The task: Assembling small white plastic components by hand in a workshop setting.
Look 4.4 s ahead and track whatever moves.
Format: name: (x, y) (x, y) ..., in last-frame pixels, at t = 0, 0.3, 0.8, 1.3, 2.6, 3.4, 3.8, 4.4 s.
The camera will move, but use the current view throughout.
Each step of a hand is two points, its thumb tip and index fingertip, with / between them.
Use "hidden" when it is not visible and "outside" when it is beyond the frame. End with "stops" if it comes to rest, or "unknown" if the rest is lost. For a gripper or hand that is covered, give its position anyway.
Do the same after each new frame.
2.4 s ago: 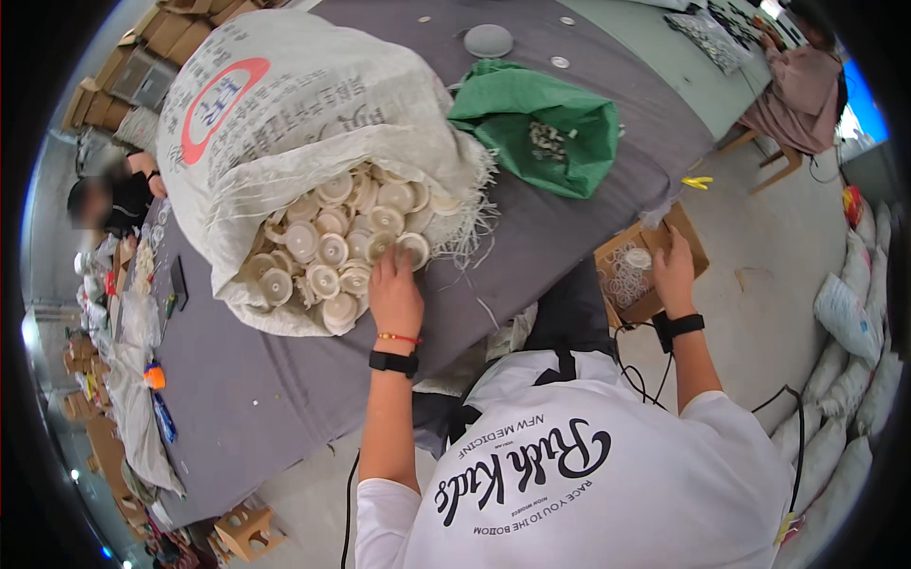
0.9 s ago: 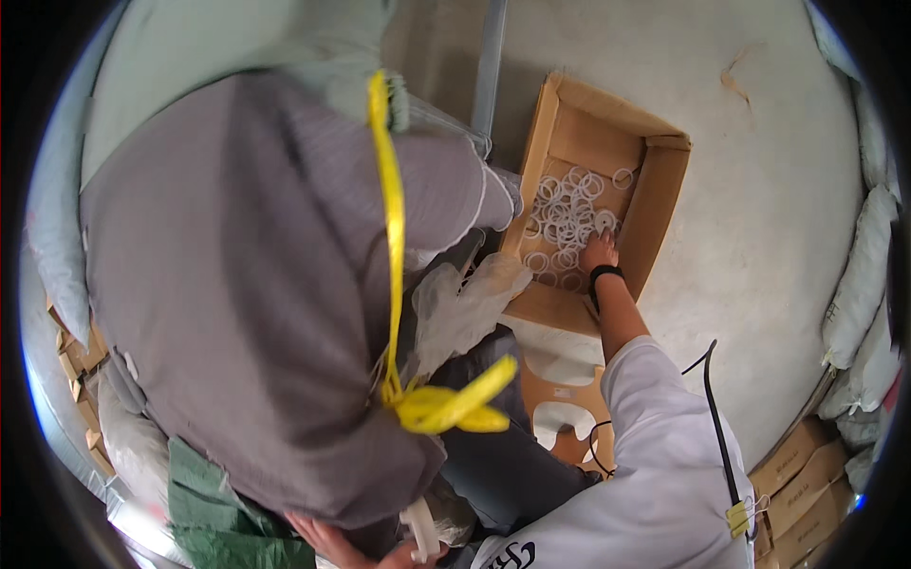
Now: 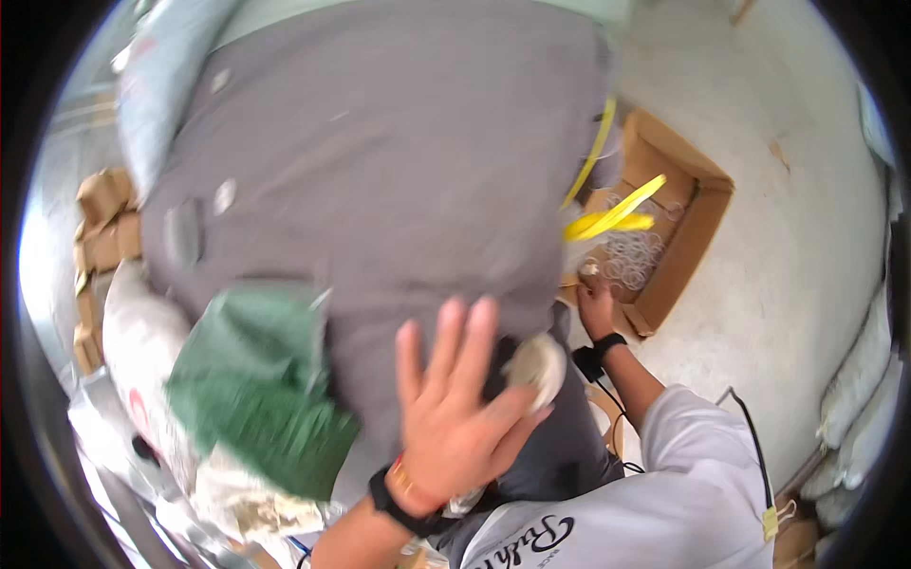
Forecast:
round white plastic lid: (537, 370) (583, 434) (430, 507) hidden (415, 525) (439, 501) (436, 513) (441, 527)
round white plastic lid: (589, 269) (552, 334) (451, 477) hidden hidden hidden hidden hidden
plain off-white woven sack: hidden hidden (435, 511) (452, 495) stops
left hand: (532, 422)/(512, 401) (568, 461)/(556, 441) (436, 512)/(441, 508) (430, 479)/(413, 477) (416, 531)/(422, 525) (447, 505)/(443, 503) (443, 519)/(444, 514) (443, 531)/(450, 527)
right hand: (585, 285)/(586, 277) (614, 330)/(610, 310) (467, 495)/(455, 489) (456, 500)/(448, 491) (523, 497)/(500, 493) (572, 439)/(593, 423) (591, 498)/(604, 485) (705, 515)/(714, 471)

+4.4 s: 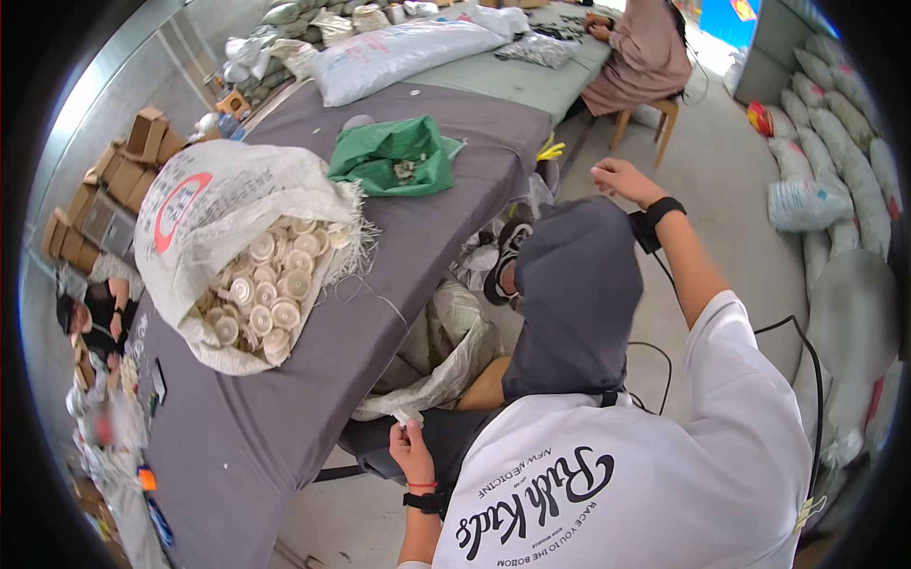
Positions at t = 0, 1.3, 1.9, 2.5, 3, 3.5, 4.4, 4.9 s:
round white plastic lid: (408, 418) (455, 430) (403, 417) (339, 396) (290, 399) (292, 409) stops
plain off-white woven sack: (438, 349) (426, 365) (427, 380) stops
left hand: (410, 421)/(417, 426) (448, 417)/(454, 422) (457, 411)/(461, 417) (348, 401)/(340, 405) (287, 409)/(283, 407) (286, 420)/(288, 413) (289, 424)/(288, 416) (290, 417)/(286, 410)
right hand: (595, 172)/(596, 180) (566, 192)/(543, 206) (519, 183)/(505, 193) (545, 172)/(532, 182) (561, 179)/(545, 186) (544, 191)/(534, 198) (518, 212)/(512, 205) (457, 259)/(447, 219)

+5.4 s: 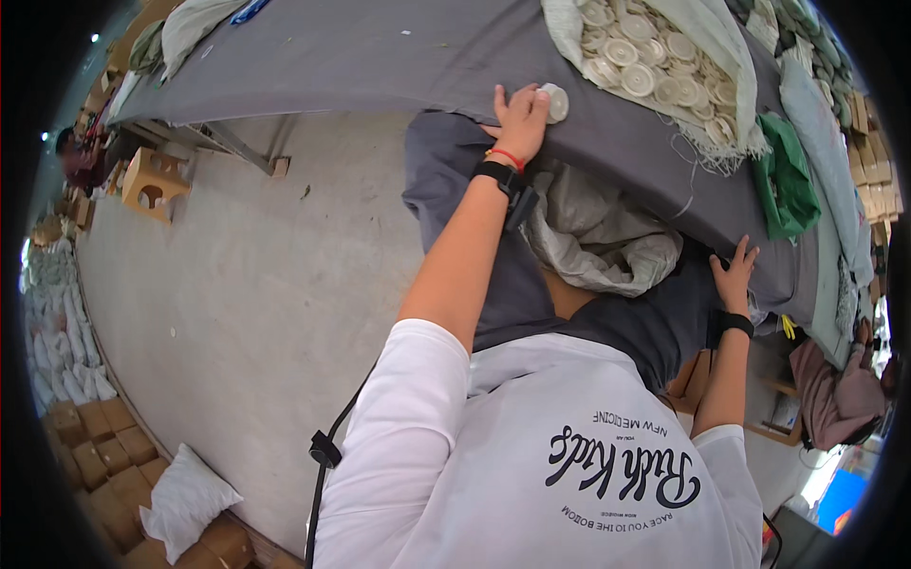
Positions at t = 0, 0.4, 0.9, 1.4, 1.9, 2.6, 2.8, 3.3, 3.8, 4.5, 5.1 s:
round white plastic lid: (552, 102) (568, 103) (539, 107) (531, 113) (561, 169) (535, 176) (528, 179) (511, 184) (617, 234) (633, 250) (642, 208)
plain off-white woven sack: (598, 235) (598, 235) (598, 235) (604, 235) (630, 236) (585, 269) (589, 260) (638, 240) (627, 257) (674, 192) (674, 192)
left hand: (546, 95)/(548, 96) (549, 93)/(549, 92) (530, 100)/(532, 99) (518, 106)/(522, 103) (546, 155)/(560, 157) (557, 229)/(553, 226) (561, 212)/(563, 216) (498, 184)/(505, 187) (615, 226)/(612, 230) (626, 242)/(622, 252) (641, 226)/(634, 214)
right hand: (716, 257)/(748, 234) (715, 248)/(749, 228) (711, 258)/(746, 238) (589, 262)/(602, 235) (641, 272)/(637, 275) (621, 246)/(637, 236) (626, 259)/(636, 257) (703, 290)/(709, 284) (609, 255)/(608, 255) (663, 244)/(663, 226) (650, 228)/(664, 218)

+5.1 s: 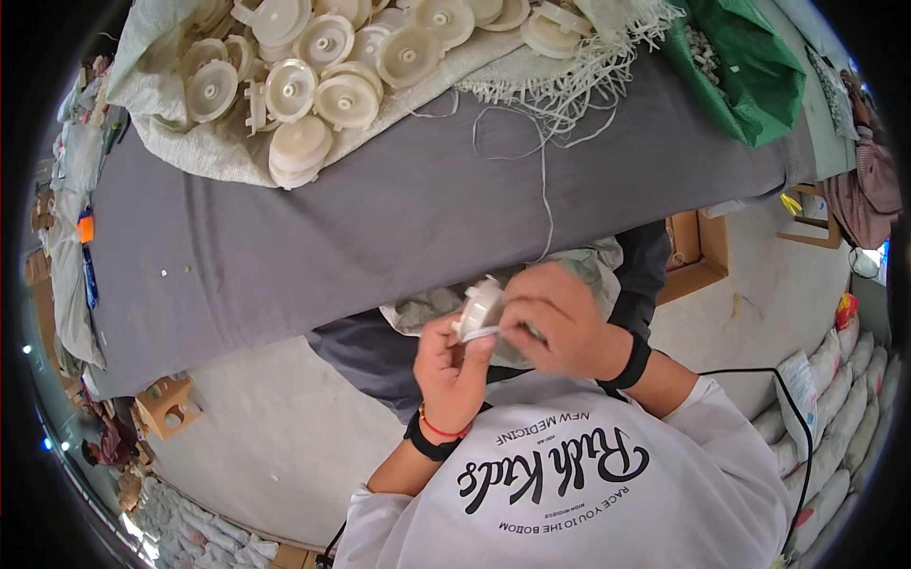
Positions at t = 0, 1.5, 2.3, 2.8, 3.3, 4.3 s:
round white plastic lid: (481, 309) (478, 318) (491, 351) (451, 344) (484, 330) (477, 306)
left hand: (491, 342)/(477, 319) (462, 323)/(479, 293) (487, 348)/(483, 328) (423, 344)/(461, 325) (463, 339)/(479, 312) (470, 301)/(469, 295)
right hand: (507, 328)/(516, 317) (511, 322)/(493, 302) (511, 338)/(504, 333) (504, 351)/(506, 348) (494, 286)/(474, 300) (737, 147)/(691, 123)

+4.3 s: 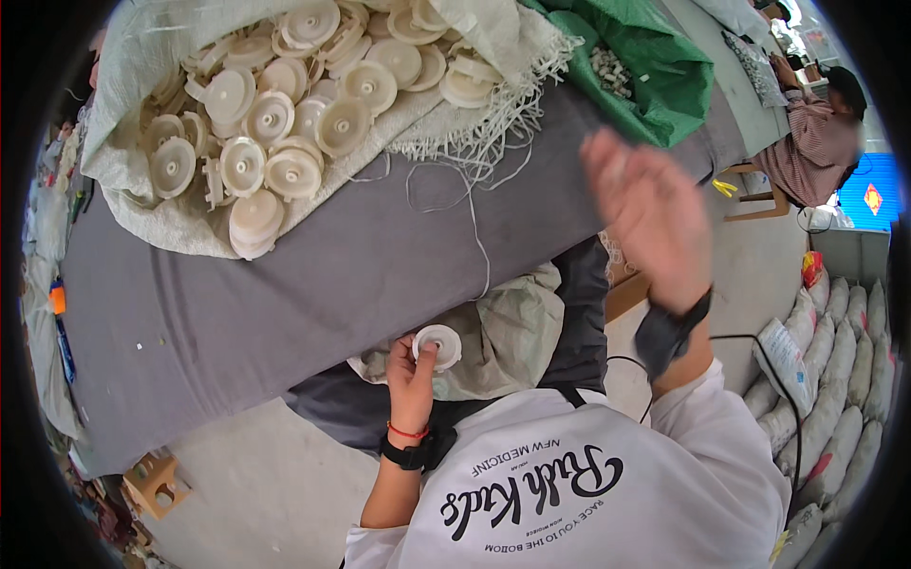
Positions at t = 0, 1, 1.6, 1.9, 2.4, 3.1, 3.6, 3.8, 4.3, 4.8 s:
round white plastic lid: (474, 68) (497, 52) (422, 321) (441, 359) (459, 379) (488, 349) (470, 372) (470, 369) (425, 355) (421, 346)
small white plastic plug: hidden hidden hidden hidden hidden hidden hidden hidden (428, 360) (468, 357)
left hand: (429, 344)/(428, 339) (473, 371)/(469, 342) (432, 331)/(413, 308) (436, 360)/(430, 340) (458, 392)/(461, 363) (487, 347)/(496, 315) (466, 370)/(467, 344) (469, 369)/(464, 341) (434, 369)/(417, 326) (411, 350)/(422, 329)
right hand: (648, 152)/(601, 141) (512, 56)/(510, 39) (446, 307)/(435, 292) (470, 355)/(473, 345) (486, 319)/(483, 313) (587, 278)/(583, 271) (471, 354)/(464, 362) (475, 345)/(467, 354) (498, 331)/(484, 340) (463, 315)/(440, 346)

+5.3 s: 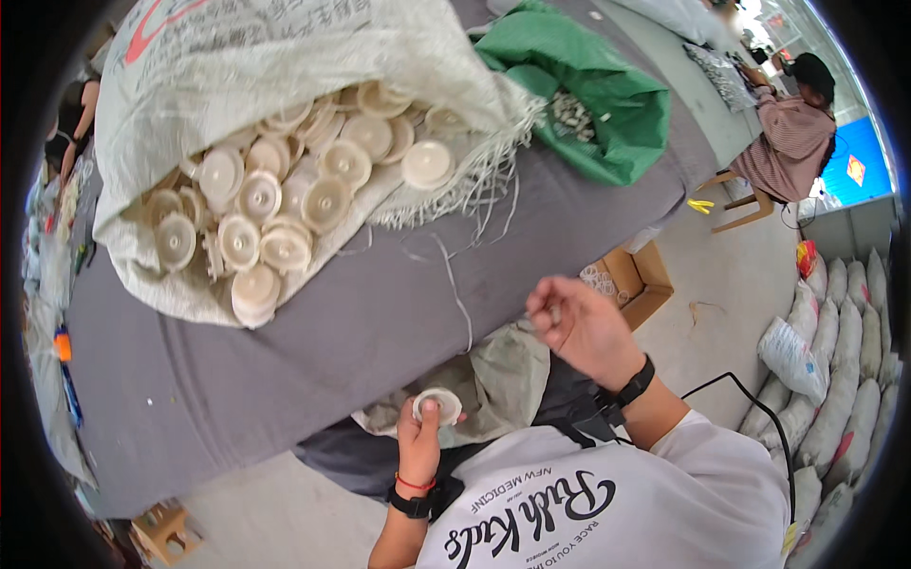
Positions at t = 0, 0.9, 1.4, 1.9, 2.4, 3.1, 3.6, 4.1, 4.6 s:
left hand: (431, 401)/(443, 402) (453, 398)/(439, 381) (526, 409)/(531, 392) (530, 408)/(534, 399) (552, 352)/(558, 360) stops
right hand: (562, 278)/(543, 291) (528, 50)/(574, 18) (299, 184)/(278, 137) (296, 207)/(298, 192) (336, 122)/(326, 133) stops

